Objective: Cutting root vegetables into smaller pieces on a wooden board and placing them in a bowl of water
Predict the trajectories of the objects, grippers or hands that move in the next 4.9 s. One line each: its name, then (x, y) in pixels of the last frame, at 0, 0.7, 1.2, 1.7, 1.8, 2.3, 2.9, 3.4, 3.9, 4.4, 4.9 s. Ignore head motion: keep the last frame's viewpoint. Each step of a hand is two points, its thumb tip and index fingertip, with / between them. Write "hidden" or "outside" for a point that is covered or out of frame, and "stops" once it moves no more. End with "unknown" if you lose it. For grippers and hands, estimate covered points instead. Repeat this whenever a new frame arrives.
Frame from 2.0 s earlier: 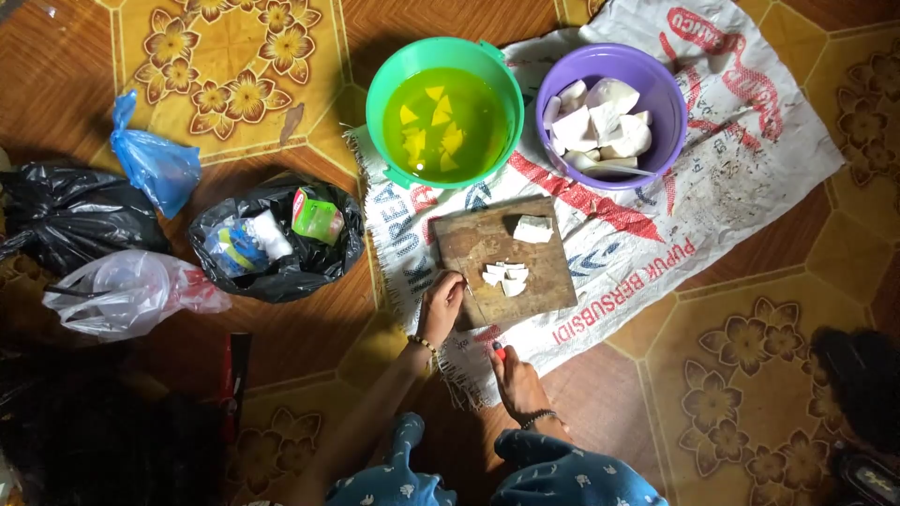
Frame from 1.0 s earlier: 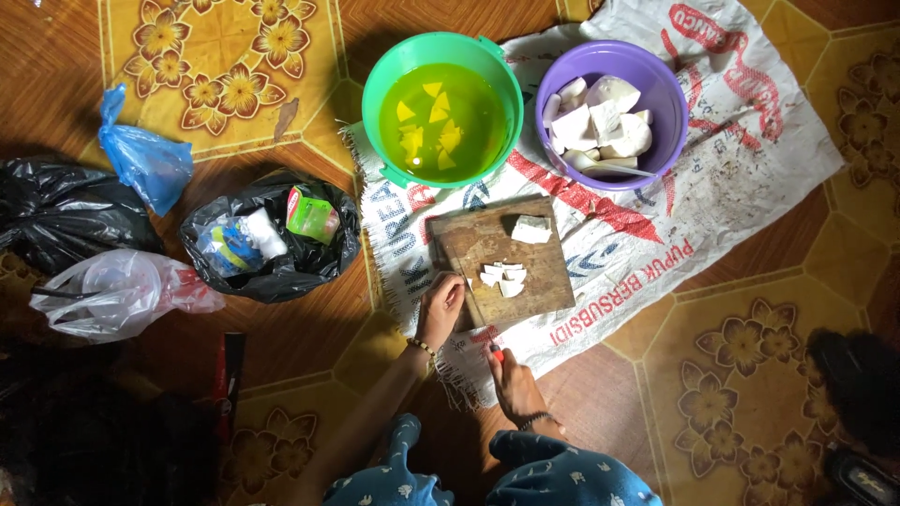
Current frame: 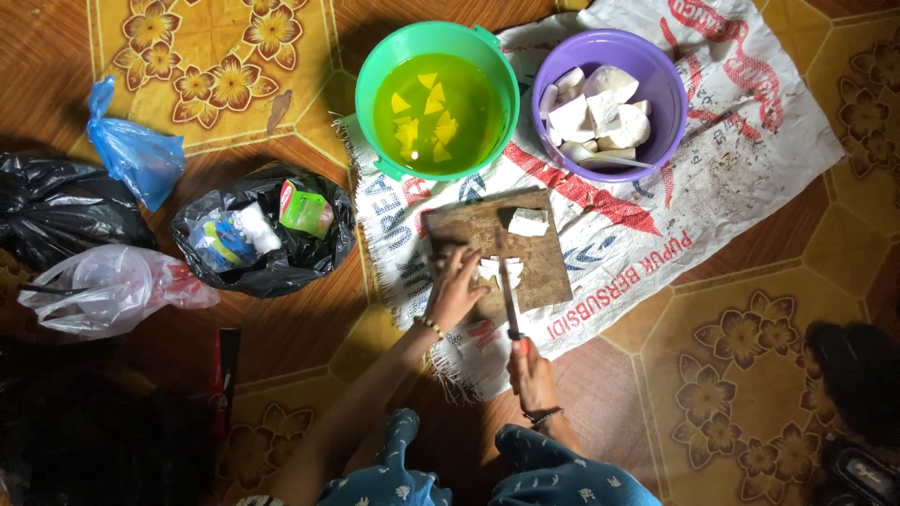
kitchen knife with red and black handle: (509, 305) (539, 309) (541, 313) (540, 314) (540, 315) (540, 313) (582, 310) (572, 310) (572, 311) (562, 309) (562, 309)
handful of white vegetable slices: (488, 268) (488, 269) (434, 132) (427, 101) (428, 100) (430, 108) (414, 129) (414, 129) (414, 129) hidden hidden
handful of white vegetable slices: (512, 277) (512, 277) (512, 277) (512, 277) (512, 277) (512, 277) (518, 278) (509, 269) (488, 228) (416, 91) (426, 100)
left hand: (491, 283)/(483, 252) (470, 264)/(470, 262) (436, 128)/(441, 125) (428, 106)/(435, 98) (425, 105)/(434, 76) (427, 99)/(437, 89) (523, 284)/(524, 273) (499, 273)/(522, 257) (496, 236)/(498, 218) (404, 99)/(416, 86) (417, 89)/(428, 80)
right hand: (513, 341)/(510, 358) (544, 355)/(533, 374) (545, 360)/(529, 380) (544, 364)/(530, 380) (544, 363)/(528, 373) (545, 364)/(532, 382) (576, 360)/(557, 378) (567, 360)/(549, 372) (567, 361)/(547, 357) (561, 358)/(544, 376) (559, 360)/(542, 377)

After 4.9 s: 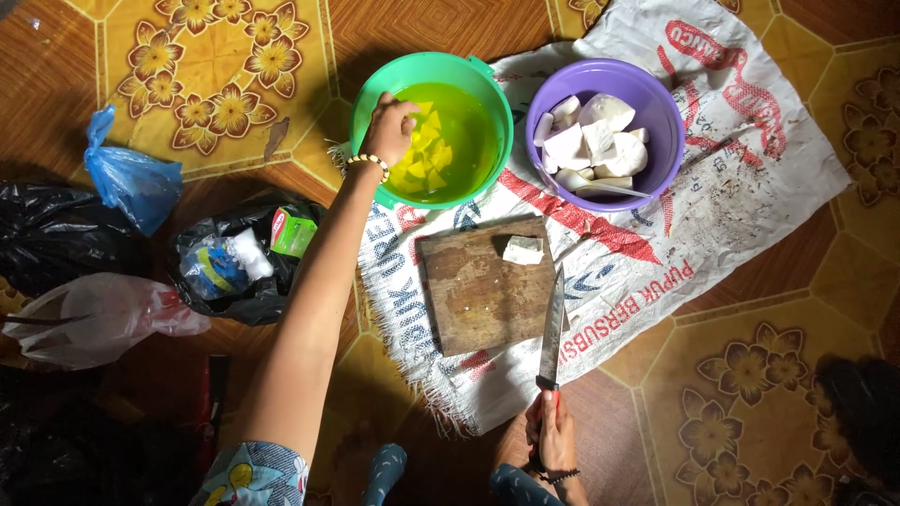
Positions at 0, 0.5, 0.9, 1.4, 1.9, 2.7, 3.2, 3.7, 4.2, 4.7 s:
kitchen knife with red and black handle: (553, 339) (562, 342) (570, 340) (538, 334) (504, 323) (485, 311) (492, 306) (482, 306) (483, 297) (498, 299)
white root vegetable chunk: (523, 250) (523, 250) (523, 256) (464, 282) (471, 287) (467, 285) (460, 283) (458, 284) (447, 258) (454, 258)
left hand: (405, 123)/(417, 114) (501, 206)/(497, 219) (504, 256)/(527, 240) (450, 274)/(458, 268) (457, 294)/(470, 278) (460, 302)/(464, 294) (452, 292)/(456, 281) (456, 300)/(459, 294) (438, 250)/(436, 242) (465, 269)/(450, 242)
right hand: (549, 393)/(533, 410) (556, 395)/(536, 402) (565, 394)/(548, 410) (540, 384)/(526, 402) (503, 361)/(507, 372) (485, 348)/(489, 359) (492, 345)/(494, 357) (481, 352)/(486, 365) (486, 347)/(486, 359) (499, 349)/(492, 365)

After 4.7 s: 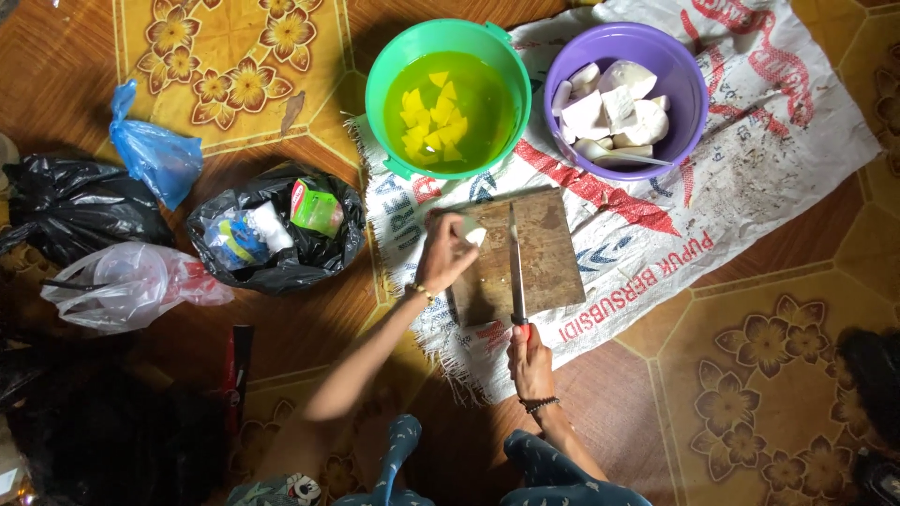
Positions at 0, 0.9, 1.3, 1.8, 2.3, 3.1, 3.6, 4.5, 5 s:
kitchen knife with red and black handle: (516, 275) (495, 276) (493, 278) (488, 283) (492, 283) (478, 271) (507, 273) (502, 297) (499, 292)
white root vegetable chunk: (471, 233) (481, 253) (478, 256) (480, 255) (483, 262) (487, 268) (467, 270) (491, 285) (492, 285)
left hand: (483, 246)/(467, 217) (472, 260)/(469, 255) (471, 260)/(468, 256) (468, 261)/(467, 255) (475, 269)/(481, 262) (469, 274)/(471, 273) (467, 260)/(464, 248) (486, 288)/(493, 280) (484, 290)/(492, 282)
right hand: (517, 326)/(510, 342) (500, 317)/(505, 328) (501, 317)/(504, 327) (490, 311)/(500, 321) (491, 320)/(508, 323) (483, 304)/(496, 315) (515, 307)/(528, 321) (507, 343)/(517, 353) (504, 337)/(510, 350)

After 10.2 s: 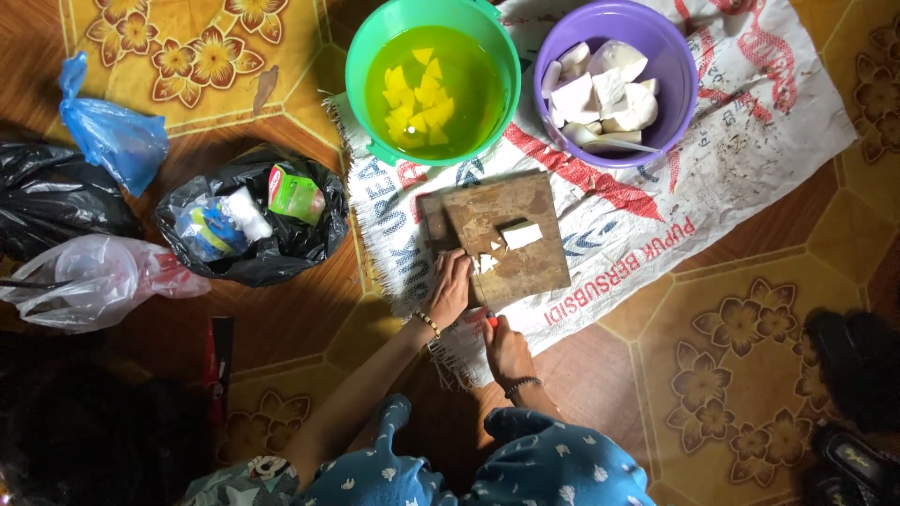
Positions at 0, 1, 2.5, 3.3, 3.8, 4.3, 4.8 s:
right hand: (481, 321)/(490, 333) (481, 314)/(489, 326) (504, 319)/(516, 295) (491, 316)/(490, 289) (498, 320)/(497, 291) (490, 323)/(491, 297) (495, 327)/(496, 301)

